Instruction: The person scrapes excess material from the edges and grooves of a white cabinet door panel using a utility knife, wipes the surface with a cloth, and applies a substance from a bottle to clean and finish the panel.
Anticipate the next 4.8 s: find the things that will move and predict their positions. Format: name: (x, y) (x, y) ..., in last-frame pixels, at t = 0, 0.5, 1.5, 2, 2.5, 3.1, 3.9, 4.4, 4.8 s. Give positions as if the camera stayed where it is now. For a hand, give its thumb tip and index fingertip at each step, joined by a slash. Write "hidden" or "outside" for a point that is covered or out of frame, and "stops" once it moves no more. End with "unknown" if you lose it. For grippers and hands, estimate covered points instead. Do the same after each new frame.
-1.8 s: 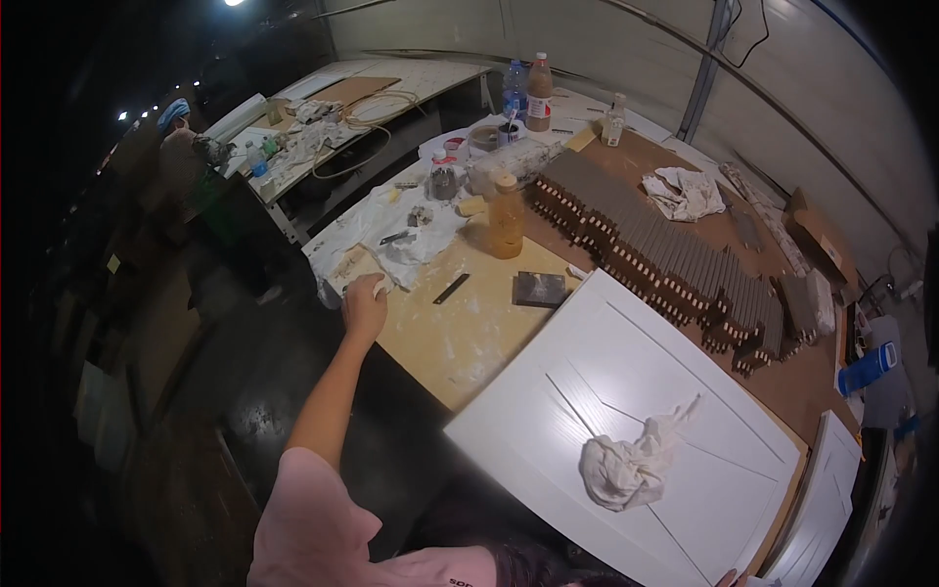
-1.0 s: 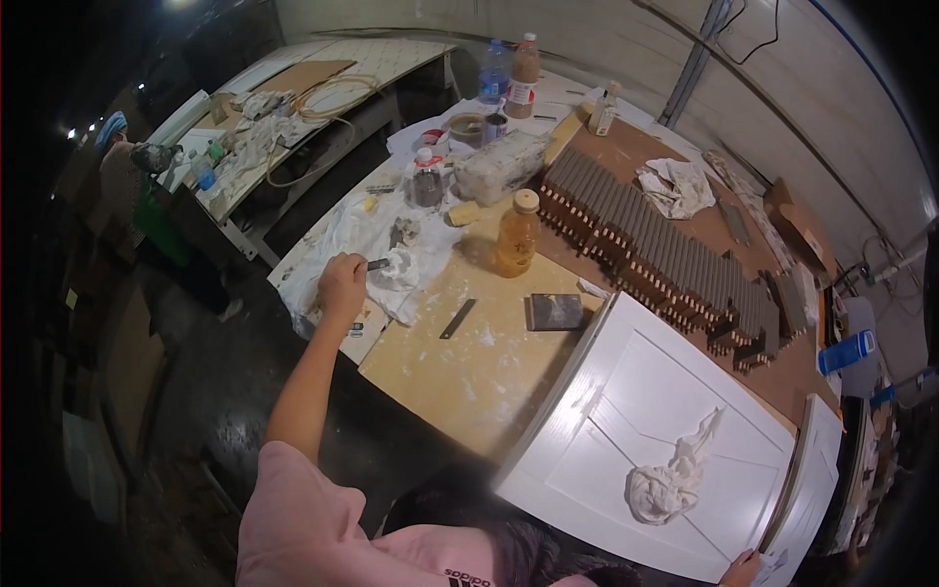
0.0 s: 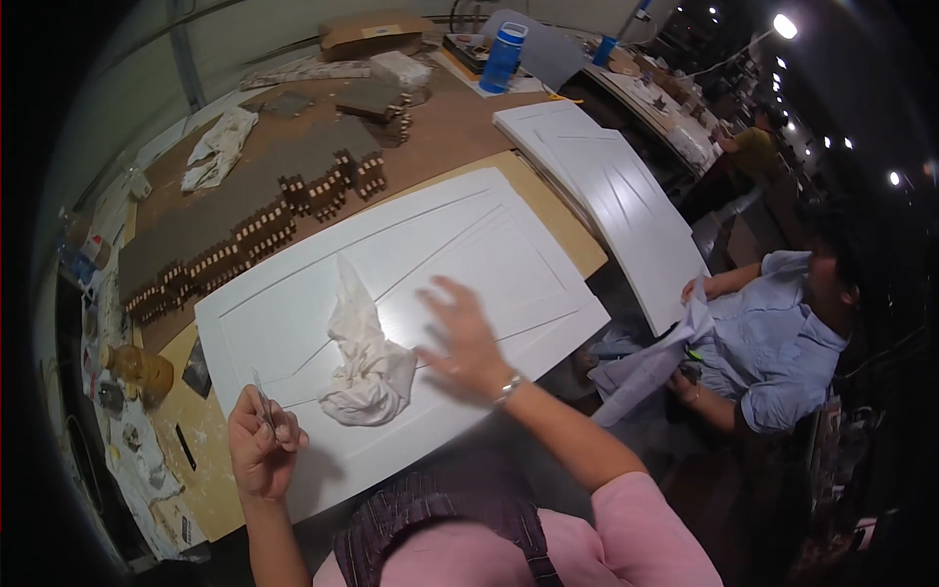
white wiping cloth: (367, 367) (510, 349) (593, 334) (593, 332) (596, 331) (584, 345) (580, 354) stops
metal blade with white filler on its tip: (264, 402) (436, 325) (528, 304) (527, 303) (522, 304) (528, 303) (518, 298) (525, 286) (538, 306)
left hand: (266, 425)/(264, 400) (412, 354)/(413, 334) (495, 328)/(507, 308) (494, 326)/(505, 309) (495, 322)/(496, 321) (499, 303)/(499, 317) (497, 292)/(496, 299) (499, 286)/(500, 294) (506, 334)/(517, 309)
right hand: (420, 350)/(421, 293) (511, 365)/(513, 327) (594, 349)/(599, 318) (594, 346)/(600, 313) (595, 345)/(602, 312) (591, 358)/(587, 328) (585, 366)/(580, 337) stops

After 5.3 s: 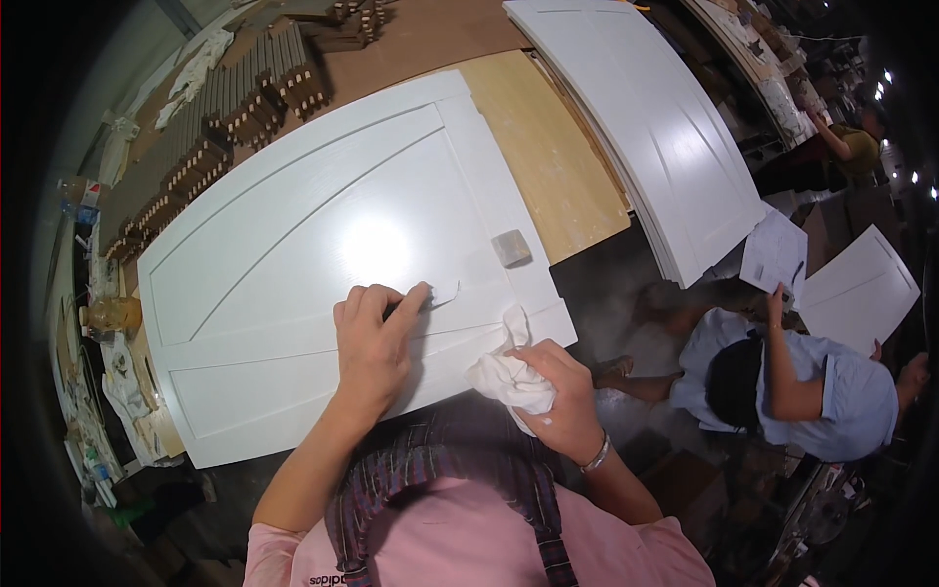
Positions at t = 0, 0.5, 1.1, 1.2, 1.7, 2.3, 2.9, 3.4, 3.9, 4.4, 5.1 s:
white wiping cloth: (511, 376) (510, 376) (513, 377) (511, 376) (511, 377) (511, 377) (512, 375) (562, 350) (585, 354) (483, 353) (368, 398)
metal blade with white filler on its tip: (439, 295) (430, 289) (443, 290) (442, 288) (437, 292) (440, 295) (433, 292) (317, 282) (271, 322) (286, 333) (136, 387)
left hand: (400, 324)/(424, 289) (391, 318)/(418, 282) (406, 309)/(428, 281) (407, 306)/(427, 281) (404, 309)/(423, 285) (404, 311)/(423, 288) (386, 313)/(418, 284) (291, 313)/(297, 279) (264, 341)/(262, 313) (266, 359)/(274, 340) (135, 393)/(133, 389)

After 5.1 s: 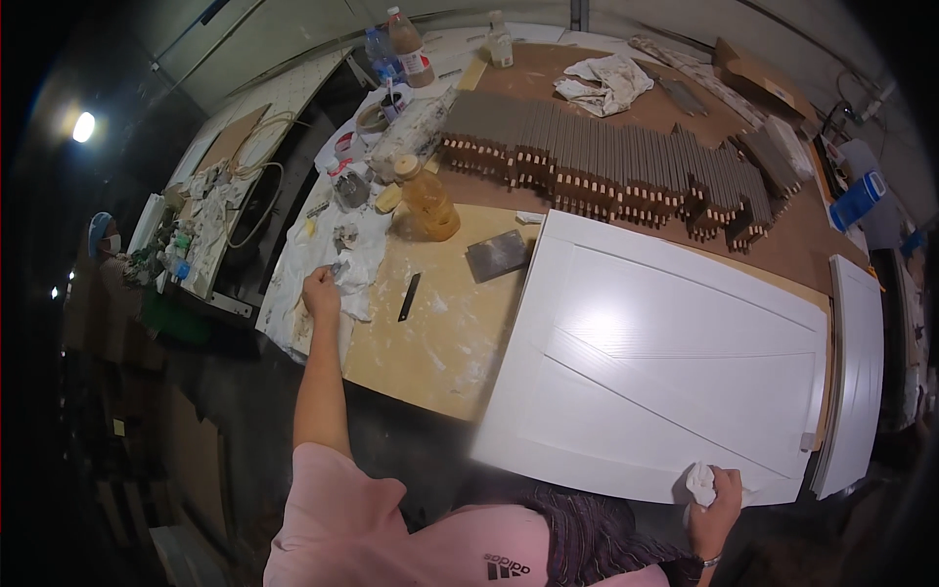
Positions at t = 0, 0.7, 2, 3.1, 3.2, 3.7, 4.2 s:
white grooved cabinet door panel: (660, 360) (660, 360) (640, 358) (642, 360) stops
white wiping cloth: (701, 484) (642, 440) (707, 445) (708, 430) (714, 430) (708, 458) (636, 445)
left hand: (331, 273)/(328, 267) (660, 455)/(686, 426) (733, 487)/(760, 473) (737, 466)/(765, 446) (745, 467)/(774, 447) (720, 493)/(751, 473) (660, 485)/(682, 466)
right hand: (701, 489)/(710, 469) (758, 473)/(770, 448) (804, 443)/(810, 430) (802, 446)/(808, 433) (800, 446)/(806, 432) (810, 445)/(811, 432) (808, 444)/(812, 431)

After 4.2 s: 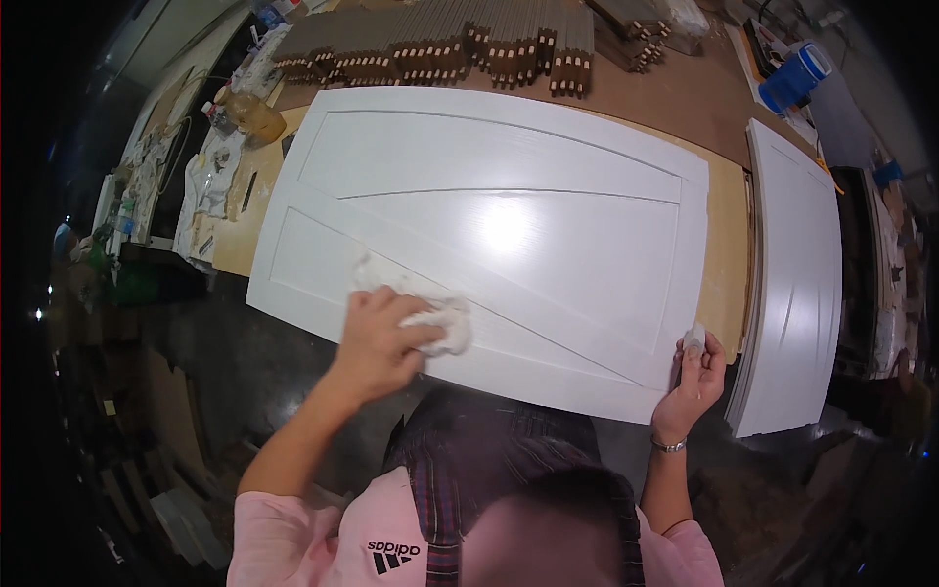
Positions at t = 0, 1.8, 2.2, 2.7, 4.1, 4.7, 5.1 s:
white wiping cloth: (423, 311) (352, 149) stops
dark utility knife blade: (248, 191) (237, 184) (397, 326) (441, 341) (426, 337) (432, 338) (463, 347)
small gray sanding sponge: (694, 339) (713, 334) (716, 341) (710, 338) stops
left hand: (410, 351)/(437, 332) (233, 191)/(232, 187) (361, 311)/(378, 307) (399, 333)/(427, 330) (393, 331)/(420, 326) (388, 334)/(416, 324) (436, 339)/(451, 332)
right hand: (692, 347)/(701, 330) (723, 344)/(729, 342) (722, 346)/(726, 343) (714, 341)/(719, 339) stops

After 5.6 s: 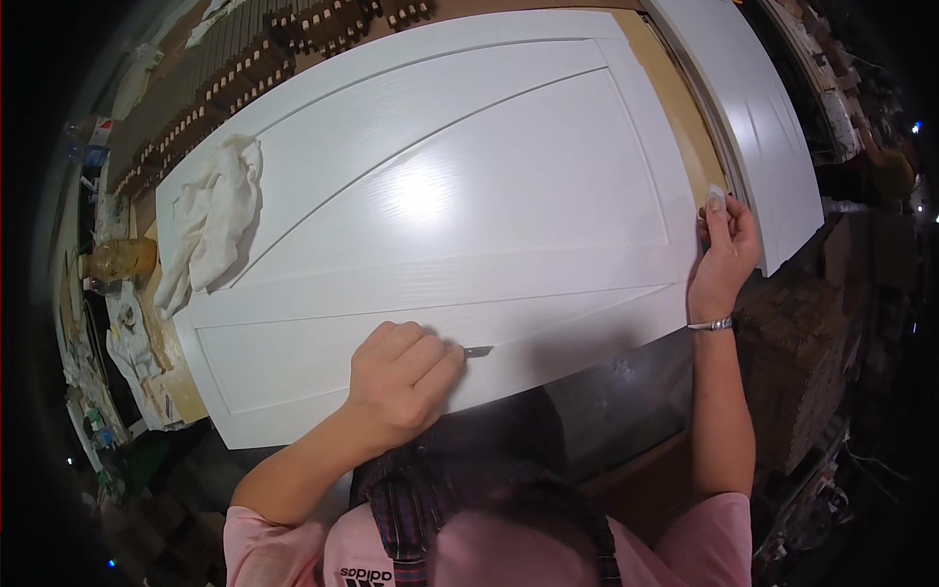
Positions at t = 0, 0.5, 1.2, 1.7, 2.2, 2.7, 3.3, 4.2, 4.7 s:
dark utility knife blade: (474, 352) (440, 365) (440, 365) (449, 363) (448, 370) (446, 366) (436, 354) (441, 363) (440, 362)
left hand: (438, 364)/(450, 351) (409, 374)/(422, 361) (412, 382)/(416, 367) (422, 375)/(433, 361) (418, 381)/(427, 371) (414, 383)/(427, 364) (396, 371)/(408, 359) (397, 387)/(417, 367) (403, 379)/(416, 367)

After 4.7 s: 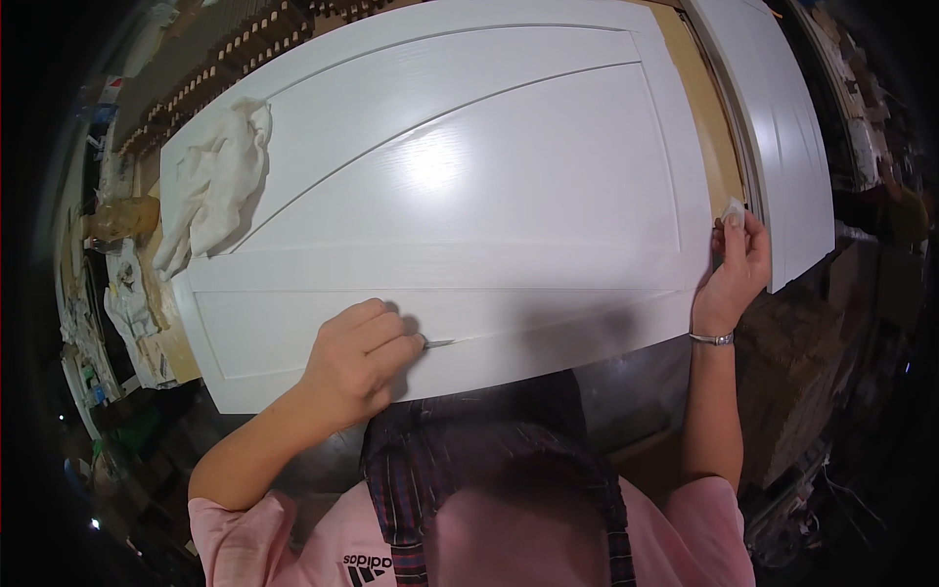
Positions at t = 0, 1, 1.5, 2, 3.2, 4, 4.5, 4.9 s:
white grooved cabinet door panel: (443, 197) (319, 225) (319, 225) (416, 188) (425, 123) (429, 99) stops
white wiping cloth: (222, 182) (222, 182) (222, 182) (188, 215) hidden hidden hidden hidden
dark utility knife blade: (437, 343) (368, 316) (368, 316) (368, 316) (395, 298) (477, 305) stops
small gray sanding sponge: (735, 211) (243, 430) (164, 321) (147, 326) hidden hidden hidden hidden
left hand: (398, 358)/(412, 347) (298, 426)/(254, 381) (181, 314)/(162, 305) (187, 230)/(182, 220) (377, 324)/(364, 309) (429, 338)/(450, 317) (436, 339)/(456, 313) (443, 333)/(458, 310)
right hand: (732, 215)/(735, 208) (292, 431)/(269, 370) (514, 310)/(511, 285) (666, 160)/(677, 156) (757, 74)/(745, 81) (803, 77)/(786, 93) (802, 83)/(789, 111) (796, 82)/(780, 87)

